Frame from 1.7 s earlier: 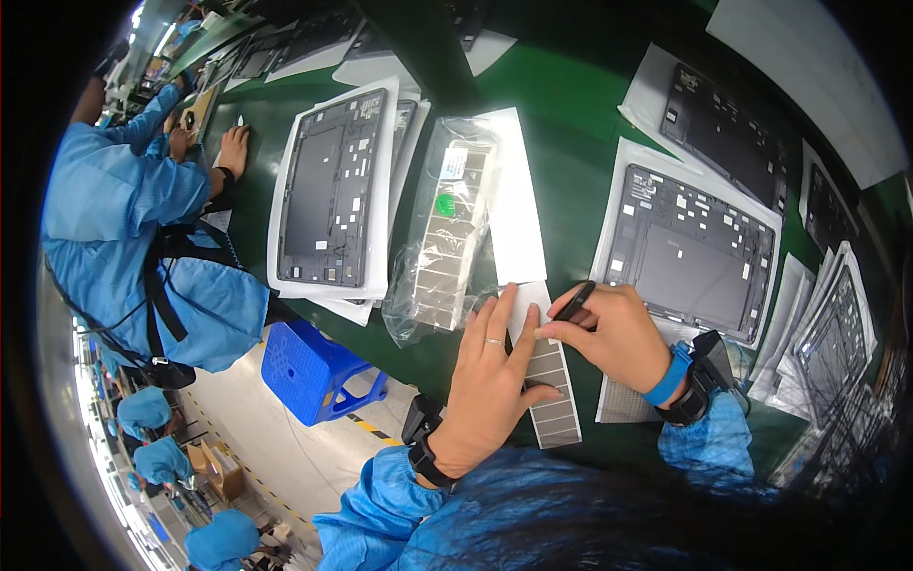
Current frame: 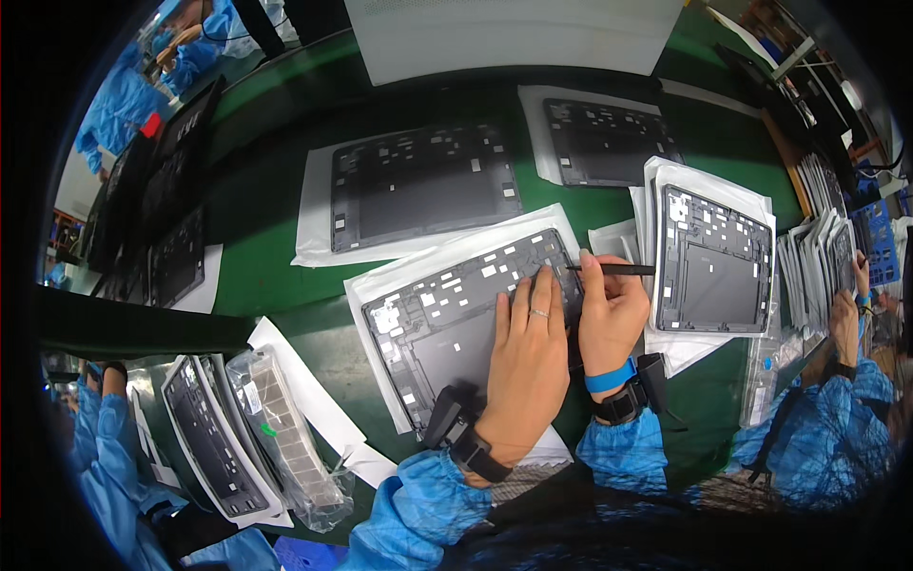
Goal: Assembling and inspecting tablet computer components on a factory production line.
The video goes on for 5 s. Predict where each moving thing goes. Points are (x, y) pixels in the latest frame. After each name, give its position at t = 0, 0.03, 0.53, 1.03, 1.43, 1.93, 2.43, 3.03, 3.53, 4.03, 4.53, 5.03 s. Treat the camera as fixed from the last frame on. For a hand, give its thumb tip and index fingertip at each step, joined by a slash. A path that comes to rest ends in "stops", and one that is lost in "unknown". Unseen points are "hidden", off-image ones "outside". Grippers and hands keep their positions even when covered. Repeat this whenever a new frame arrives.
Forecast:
black tweezers: (616, 268) (615, 269) (613, 263) (614, 265) (640, 277) (368, 237) (346, 225) hidden hidden (629, 418) (546, 434) (556, 422)
dark tablet housing on foam sheet: (471, 325) (471, 325) (471, 325) (471, 325) (471, 325) (471, 325) (386, 296) (299, 227) (247, 256) stops
dark tablet housing on foam sheet: (424, 186) (424, 186) (424, 186) (424, 186) (424, 186) (424, 186) (333, 158) (324, 160) (444, 292) (499, 313) stops
wide white sheet of thin stickers: (539, 460) (539, 460) (539, 460) (539, 460) (539, 460) (539, 460) (539, 460) (539, 460) (539, 460) (517, 437) (518, 452) (518, 454)
left hand: (562, 329)/(550, 281) (562, 329)/(550, 281) (558, 323)/(554, 271) (565, 325)/(566, 274) (576, 313)/(570, 267) (551, 360)/(545, 313) (490, 320)/(485, 280) (270, 206)/(322, 185) (419, 384)/(434, 369) (523, 510)/(499, 459) (509, 486)/(470, 449) (509, 488)/(485, 450)
right hand: (586, 257)/(590, 262) (587, 257)/(591, 263) (583, 251)/(588, 257) (583, 254)/(587, 257) (615, 261)/(608, 254) (368, 253)/(372, 225) (360, 203)/(358, 195) (378, 171)/(373, 160) (507, 396)/(479, 377) (593, 441)/(582, 411) (518, 448)/(516, 437) (525, 434)/(524, 429)

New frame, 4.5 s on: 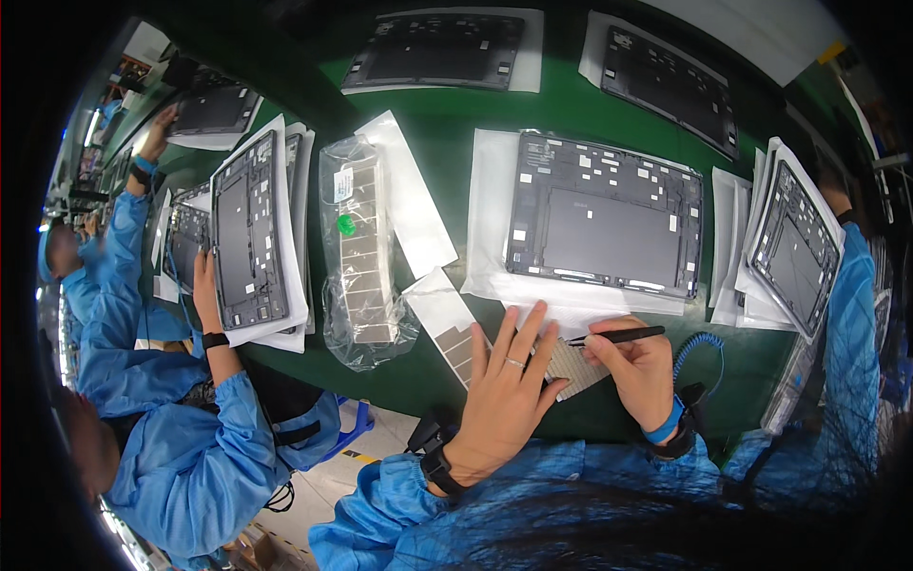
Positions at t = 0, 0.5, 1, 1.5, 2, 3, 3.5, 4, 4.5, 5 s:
black tweezers: (622, 335) (636, 326) (710, 242) (616, 188) (611, 197) (583, 249) (476, 289) (466, 292) (582, 261) (716, 248)
dark tablet housing on foam sheet: (605, 217) (605, 217) (585, 239) (588, 238) (588, 238) (588, 238) (588, 238) (588, 238) (588, 238) (583, 248)
long strip of grey stickers: (454, 335) (454, 335) (454, 335) (454, 335) (454, 335) (482, 367) (474, 365) (468, 362) (463, 360) (439, 323)
left hand: (560, 383)/(546, 323) (564, 383)/(562, 328) (548, 335)/(561, 292) (572, 288)/(550, 213) (571, 290)/(550, 214) (483, 342)/(456, 251) (483, 387)/(443, 293) unknown
right hand: (591, 341)/(590, 330) (606, 327)/(601, 325) (694, 219)/(683, 224) (578, 173)/(578, 186) (575, 182)/(579, 190) (561, 249)/(564, 233) (460, 326)/(482, 306) (457, 333)/(465, 309) (540, 286)/(540, 281) (696, 231)/(697, 235)

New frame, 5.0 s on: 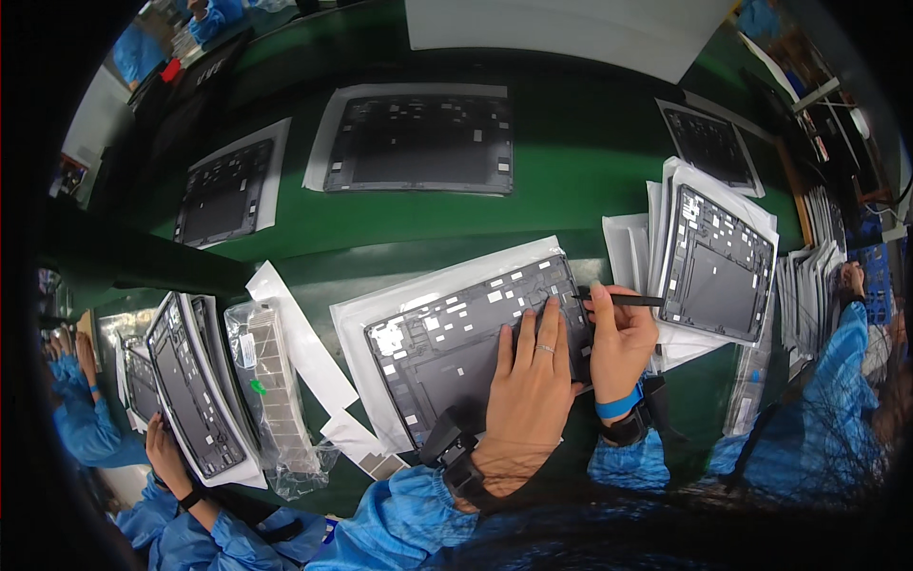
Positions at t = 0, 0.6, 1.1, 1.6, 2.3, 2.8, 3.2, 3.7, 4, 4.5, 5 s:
black tweezers: (625, 300) (623, 305) hidden hidden hidden outside (718, 183) (583, 191) (577, 221) (559, 437) (568, 430)
dark tablet housing on foam sheet: (478, 350) (470, 345) (470, 345) (470, 345) (449, 271) (442, 230) (404, 141) (358, 176) stops
dark tablet housing on foam sheet: (421, 143) (421, 143) (421, 143) (396, 147) (384, 136) (414, 83) (551, 284) (485, 300) (497, 304) (486, 336) (486, 336)
wide white sheet of thin stickers: (501, 458) (501, 458) (501, 458) (501, 458) (501, 458) (501, 458) (510, 442) (522, 421) (527, 431) (519, 450) (519, 452)
left hand: (577, 384)/(556, 319) (574, 373)/(569, 310) (569, 372)/(566, 324) (536, 414)/(551, 369) (495, 332)/(520, 298) (471, 287)/(504, 255) (451, 221)/(457, 184) (535, 470)/(521, 423) (534, 483)/(533, 440) (524, 481)/(488, 425) (520, 482)/(483, 423)
right hand: (597, 291)/(602, 291) (591, 294)/(595, 295) (524, 194)/(524, 180) (459, 104)/(485, 78) (461, 92)/(477, 89) outside (697, 212)/(694, 218) (572, 215)/(589, 219) (562, 239)/(574, 228) (541, 444)/(533, 430) (543, 440)/(545, 430)

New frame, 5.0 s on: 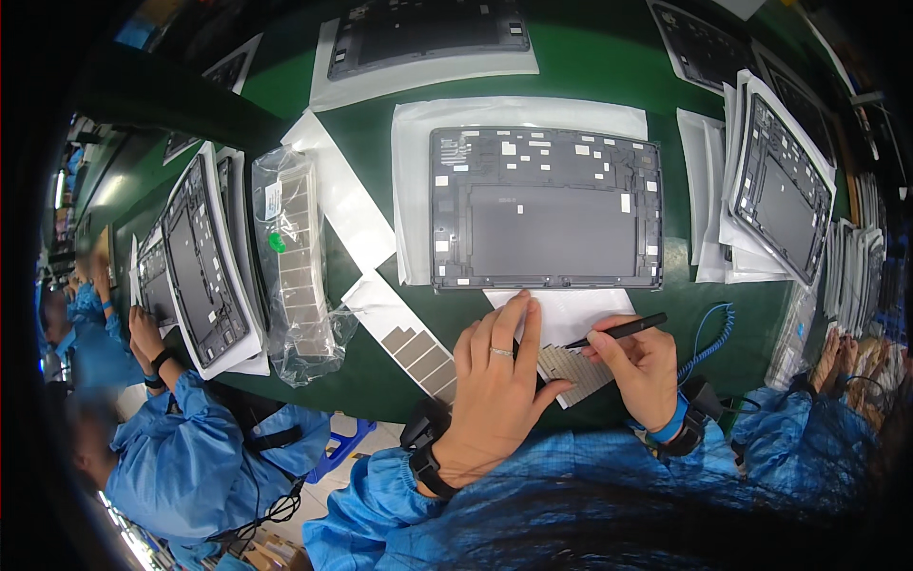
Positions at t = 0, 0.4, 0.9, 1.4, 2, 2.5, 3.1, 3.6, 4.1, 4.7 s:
black tweezers: (622, 330) (633, 322) (573, 146) (562, 144) (566, 149) (477, 288) (411, 270) (621, 203) (697, 204) (690, 204)
long strip of grey stickers: (414, 347) (414, 347) (414, 347) (414, 347) (414, 347) (408, 353) (430, 349) (418, 339) (397, 315) (397, 315)
left hand: (561, 388)/(532, 306) (561, 388)/(532, 306) (554, 327)/(519, 254) (530, 267)/(492, 184) (519, 248)/(503, 171) (440, 383)/(372, 306) (459, 381)/(403, 300) (480, 365)/(412, 264) (635, 279)/(626, 198) (627, 281)/(625, 200)
right hand: (594, 337)/(595, 328) (612, 328)/(608, 322) (534, 138)/(532, 147) (522, 139)/(524, 149) (522, 146)/(529, 149) (455, 324)/(450, 303) (408, 306)/(415, 286) (581, 212)/(580, 207) (668, 188)/(670, 187) (666, 190)/(668, 187)

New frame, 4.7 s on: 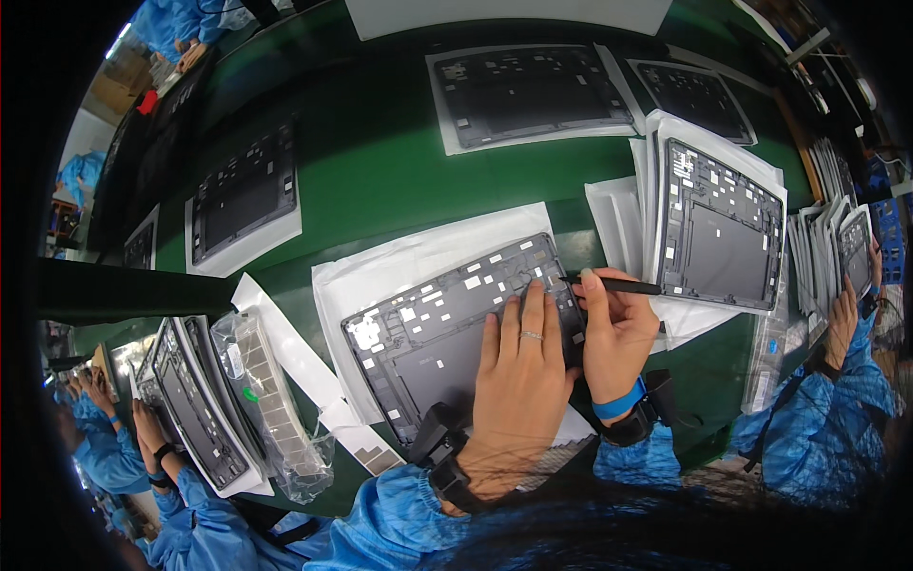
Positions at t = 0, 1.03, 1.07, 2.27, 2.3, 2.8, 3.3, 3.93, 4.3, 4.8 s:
black tweezers: (618, 284) (452, 145) (459, 146) (476, 172) (474, 182) (497, 285) (517, 378) (535, 327) (458, 228) (467, 228)
dark tablet housing on foam sheet: (464, 335) (469, 310) (468, 309) (334, 143) stops
dark tablet housing on foam sheet: (532, 94) (497, 96) (497, 96) (469, 109) (459, 113) (447, 275) (459, 305) stops
left hand: (566, 373)/(547, 302) (576, 356)/(564, 275) (572, 354)/(562, 275) (391, 171)/(396, 152) (384, 161)/(383, 144) (384, 311)/(380, 284) (482, 434)/(445, 389) (493, 434)/(450, 384) (476, 350)/(401, 287) (481, 353)/(406, 288)
right hand: (588, 279)/(593, 271) (478, 161)/(477, 139) (478, 157)/(475, 135) (505, 147)/(460, 119) (503, 157)/(457, 128) (516, 453)/(486, 415) (496, 386)/(498, 372) (495, 337)/(499, 331) (424, 235)/(433, 236) (425, 239)/(434, 238)

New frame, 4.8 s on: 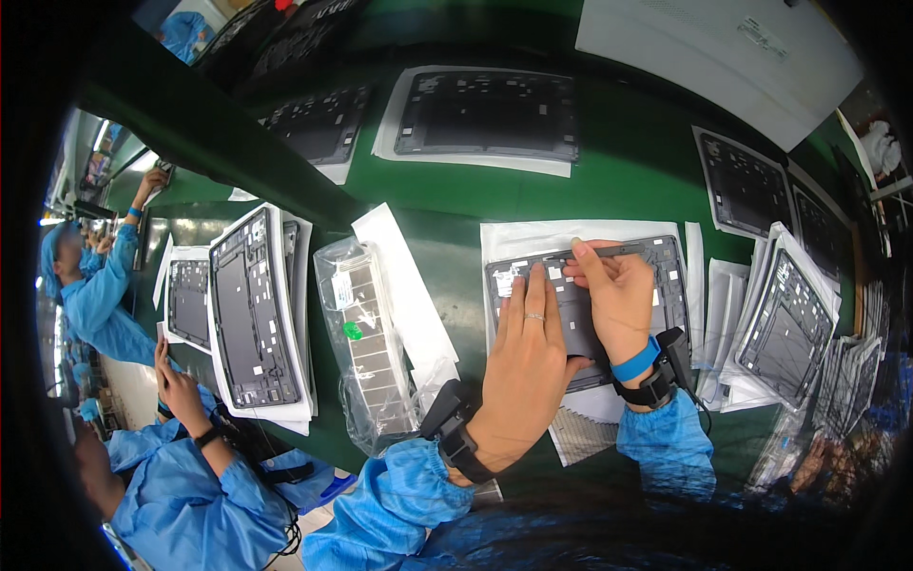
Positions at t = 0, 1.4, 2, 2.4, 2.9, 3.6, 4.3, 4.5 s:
black tweezers: (613, 251) (495, 364) (606, 339) (707, 286) (704, 286) (701, 285) (705, 283) (704, 257)
dark tablet housing on foam sheet: (586, 313) (586, 313) (586, 313) (577, 312) (572, 305) (572, 305) (572, 305) (559, 305)
long strip of grey stickers: (449, 407) (487, 422) (478, 411) (464, 393) stops
left hand: (581, 362)/(546, 282) (523, 469)/(487, 421) (546, 472)/(513, 420) (662, 349)/(657, 289) (651, 354)/(655, 293) (652, 350)/(657, 288) (656, 339)/(662, 284) (635, 340)/(645, 291)
right hand: (578, 246)/(576, 246) (480, 392)/(482, 378) (576, 349)/(576, 341) (694, 273)/(691, 273) (689, 277)/(688, 276) (685, 279)/(687, 274) (696, 280)/(697, 274) (688, 198)/(680, 198)

